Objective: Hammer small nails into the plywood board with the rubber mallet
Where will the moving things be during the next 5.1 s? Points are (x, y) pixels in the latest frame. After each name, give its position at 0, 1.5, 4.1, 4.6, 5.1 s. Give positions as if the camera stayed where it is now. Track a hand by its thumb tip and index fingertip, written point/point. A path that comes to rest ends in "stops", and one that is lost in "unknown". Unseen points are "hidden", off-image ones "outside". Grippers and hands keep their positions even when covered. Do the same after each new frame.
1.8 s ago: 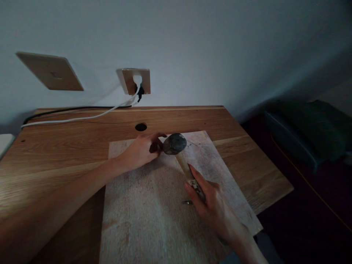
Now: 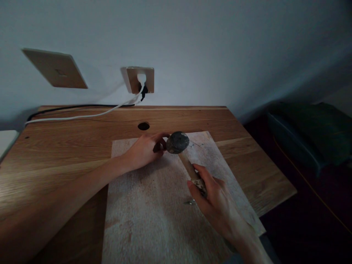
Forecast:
rubber mallet with wooden handle: (187, 164) (213, 176) stops
left hand: (160, 149)/(170, 138) (189, 208)/(190, 201) (173, 187)/(185, 199) (177, 170)/(185, 150) (173, 162)/(176, 158)
right hand: (191, 180)/(187, 169) (218, 192)/(210, 180) (217, 191)/(212, 181) stops

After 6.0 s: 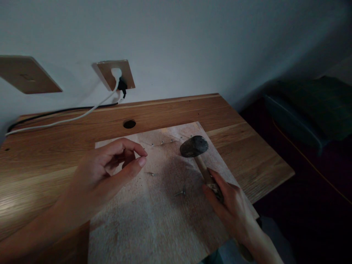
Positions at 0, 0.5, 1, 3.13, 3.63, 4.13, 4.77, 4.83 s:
left hand: (143, 157)/(145, 160) (138, 173)/(134, 175) (143, 187)/(129, 202) unknown

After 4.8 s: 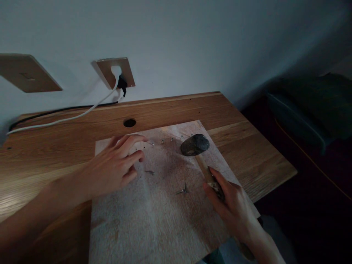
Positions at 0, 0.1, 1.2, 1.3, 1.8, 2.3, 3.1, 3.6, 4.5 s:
small metal nail: (150, 172) (150, 172) (137, 148) (140, 149) (138, 147) (140, 148) (135, 144) (143, 146) (142, 148)
left hand: (134, 162)/(139, 164) (133, 161)/(137, 165) (137, 149)/(142, 149) (138, 149)/(143, 150) (138, 146)/(143, 147) (139, 148)/(142, 148) (135, 143)/(137, 143) (141, 147)/(145, 146) (142, 148)/(144, 147)

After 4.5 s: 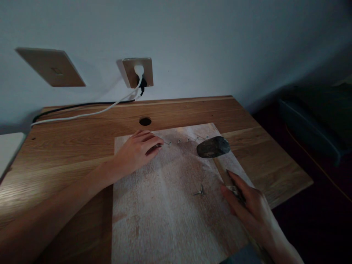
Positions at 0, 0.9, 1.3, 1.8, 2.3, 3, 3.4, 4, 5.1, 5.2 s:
rubber mallet with wooden handle: (222, 171) (222, 171) (222, 172) (222, 172) (222, 171) (222, 172) (199, 170) (224, 164) (207, 148) (201, 150)
left hand: (160, 146)/(161, 146) (160, 146)/(162, 145) (161, 147)/(162, 145) (161, 146)/(164, 143) (161, 145)/(163, 146) (160, 146)/(163, 145) (157, 146)/(163, 138) stops
right hand: (222, 184)/(220, 175) (222, 184)/(220, 176) (222, 184)/(220, 176) (222, 185)/(220, 175) (222, 184)/(220, 175) (220, 184)/(216, 178) (194, 177)/(196, 181) (213, 152)/(210, 154) (184, 149)/(201, 159) (180, 150)/(192, 159)

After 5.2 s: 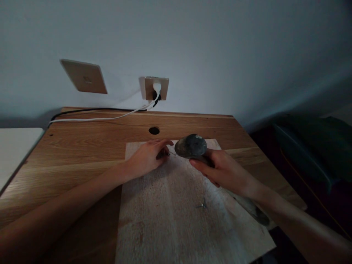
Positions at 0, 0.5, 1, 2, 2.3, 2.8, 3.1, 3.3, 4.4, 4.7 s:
rubber mallet with wooden handle: (209, 164) (197, 164) (198, 163) (196, 167) (210, 175) (214, 186) (214, 186) (215, 185) (190, 161) (187, 160)
small metal nail: (200, 206) (200, 206) (200, 206) (200, 206) (200, 206) (181, 181) (170, 167) (164, 158) hidden hidden
left hand: (164, 155)/(172, 147) (163, 156)/(174, 143) (163, 155)/(173, 145) (162, 156)/(173, 146) (165, 156)/(171, 146) (204, 212)/(206, 207) (196, 195)/(199, 196) (166, 159)/(167, 160) (156, 155)/(163, 144) (155, 155)/(164, 143)
right hand: (190, 161)/(201, 171) (181, 161)/(187, 170) (184, 159)/(187, 167) (183, 164)/(184, 169) (196, 171)/(200, 181) (207, 181)/(204, 188) (206, 181)/(203, 187) (205, 181)/(206, 189) (178, 161)/(179, 167) (176, 159)/(176, 165)

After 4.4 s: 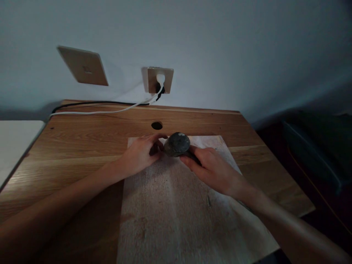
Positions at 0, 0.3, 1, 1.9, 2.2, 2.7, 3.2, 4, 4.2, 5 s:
rubber mallet with wooden handle: (194, 158) (191, 156) (191, 159) (219, 183) (220, 183) (222, 186) (220, 186) (181, 162) (182, 161) (230, 197)
small metal nail: (209, 200) (209, 200) (209, 200) hidden hidden (157, 151) (156, 153) hidden hidden (154, 152)
left hand: (158, 150)/(166, 140) (157, 151)/(167, 139) (158, 151)/(167, 140) (216, 219)/(216, 213) (177, 176)/(180, 178) (155, 150)/(159, 150) (153, 152)/(153, 154) (149, 153)/(157, 140) (149, 153)/(158, 141) (153, 153)/(158, 144)
right hand: (182, 157)/(182, 164) (179, 156)/(180, 162) (179, 157)/(180, 163) (211, 179)/(209, 185) (211, 178)/(209, 185) (211, 179)/(212, 188) (209, 180)/(213, 191) (169, 160)/(170, 166) (170, 159)/(170, 165) (221, 191)/(223, 187)

